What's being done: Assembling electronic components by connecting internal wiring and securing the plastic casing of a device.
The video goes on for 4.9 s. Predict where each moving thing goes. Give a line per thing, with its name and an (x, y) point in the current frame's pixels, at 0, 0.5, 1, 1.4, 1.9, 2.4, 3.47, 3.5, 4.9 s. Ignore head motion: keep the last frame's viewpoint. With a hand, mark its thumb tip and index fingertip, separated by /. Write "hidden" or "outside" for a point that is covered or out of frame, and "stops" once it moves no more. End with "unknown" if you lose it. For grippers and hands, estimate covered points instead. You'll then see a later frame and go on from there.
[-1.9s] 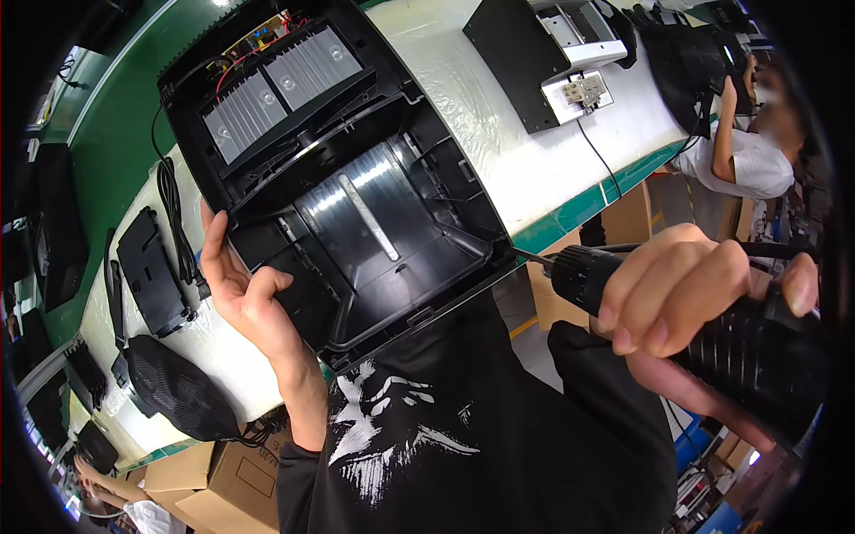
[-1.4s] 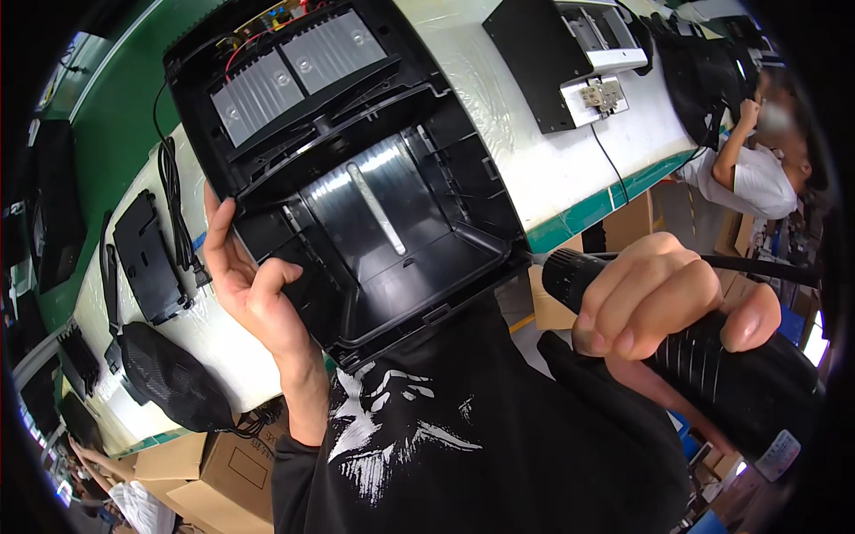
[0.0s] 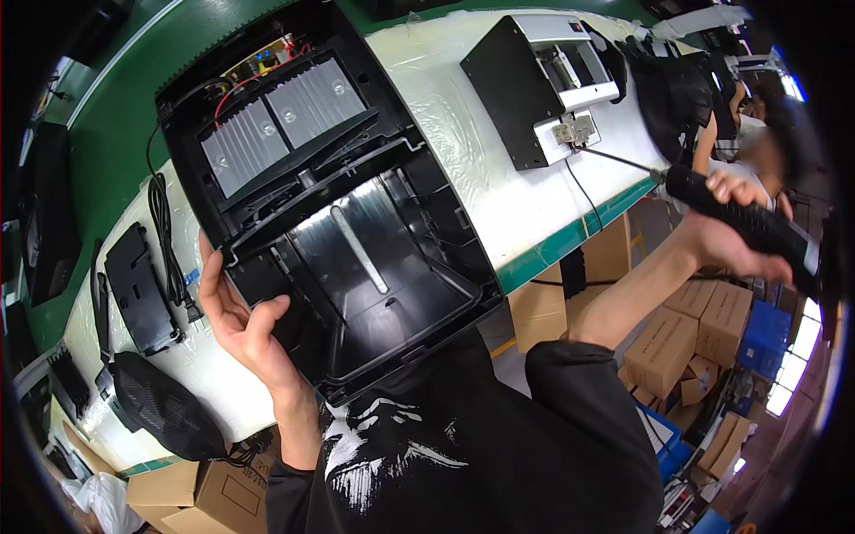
black plastic device casing with power cord: (325, 200) (317, 213) (283, 255) (224, 333) (210, 348) (194, 344) (199, 324) (214, 310) hidden
black electric screwdriver: (735, 216) (705, 50) (767, 395) (679, 472) (486, 508) (403, 518) (765, 346) (769, 318) (594, 158)
left hand: (277, 307)/(218, 247) (285, 304)/(227, 243) (313, 273)/(265, 220) (305, 270)/(268, 224) (305, 271)/(271, 228) (311, 272)/(271, 227) (289, 288)/(247, 237) (284, 292)/(244, 240) (254, 203)/(285, 136)
right hand: (779, 298)/(769, 183) (748, 40)/(708, 14) unknown

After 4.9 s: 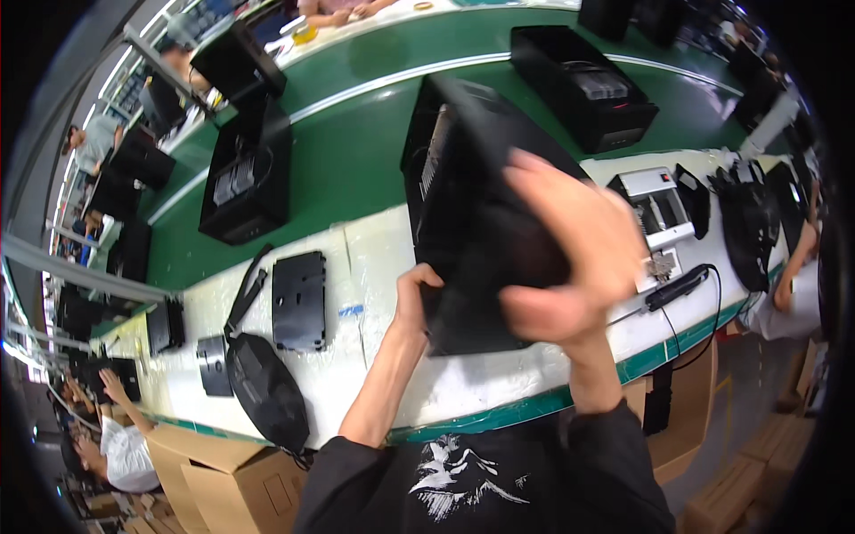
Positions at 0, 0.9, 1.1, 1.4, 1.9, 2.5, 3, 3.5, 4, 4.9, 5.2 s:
black plastic device casing with power cord: (488, 207) (350, 61) (369, 84) stops
left hand: (443, 275)/(467, 238) (398, 58)/(436, 64) (417, 125)/(444, 111) (418, 265)/(435, 240) (409, 271)/(420, 240) (416, 272)/(426, 241) stops
right hand: (537, 295)/(547, 202) (448, 336)/(451, 313) (449, 335)/(452, 312) (456, 326)/(461, 303) (460, 265)/(454, 258) (461, 267)/(455, 258) (460, 270)/(454, 257) (458, 269)/(456, 262) (455, 271)/(457, 262) (450, 275)/(453, 266) (450, 276)/(452, 267)

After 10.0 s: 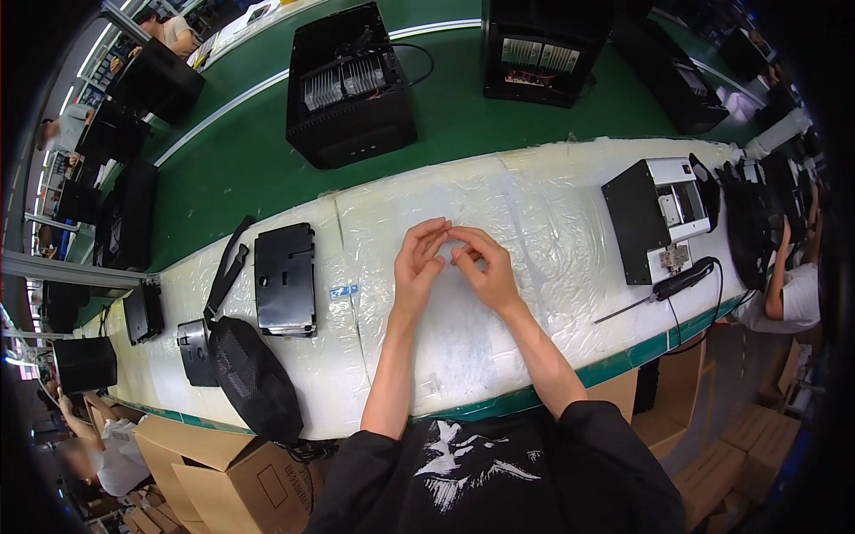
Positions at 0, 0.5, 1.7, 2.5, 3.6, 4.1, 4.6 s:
left hand: (442, 261)/(440, 222) (446, 264)/(442, 222) (429, 257)/(424, 216) (430, 256)/(427, 217) (416, 255)/(402, 209) (424, 256)/(423, 216) (428, 256)/(428, 217)

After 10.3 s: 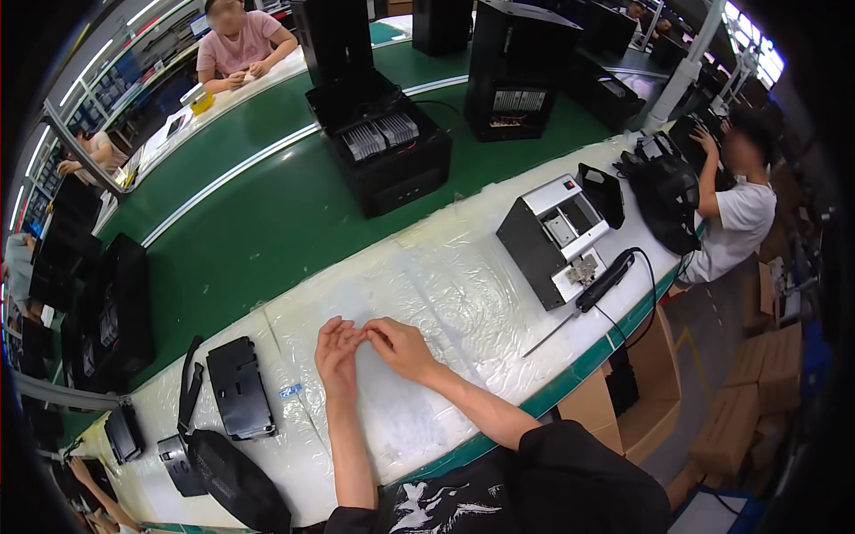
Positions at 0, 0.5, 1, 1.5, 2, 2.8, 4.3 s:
black plastic device casing with heat sinks: (118, 314) (118, 314) (118, 314) (118, 314) (118, 314) (118, 314) (157, 275)
left hand: (346, 347)/(340, 316) (344, 347)/(337, 316) (359, 337)/(353, 309) (361, 333)/(357, 306) (362, 333)/(358, 306) (362, 333)/(359, 306) (161, 274)/(154, 251)

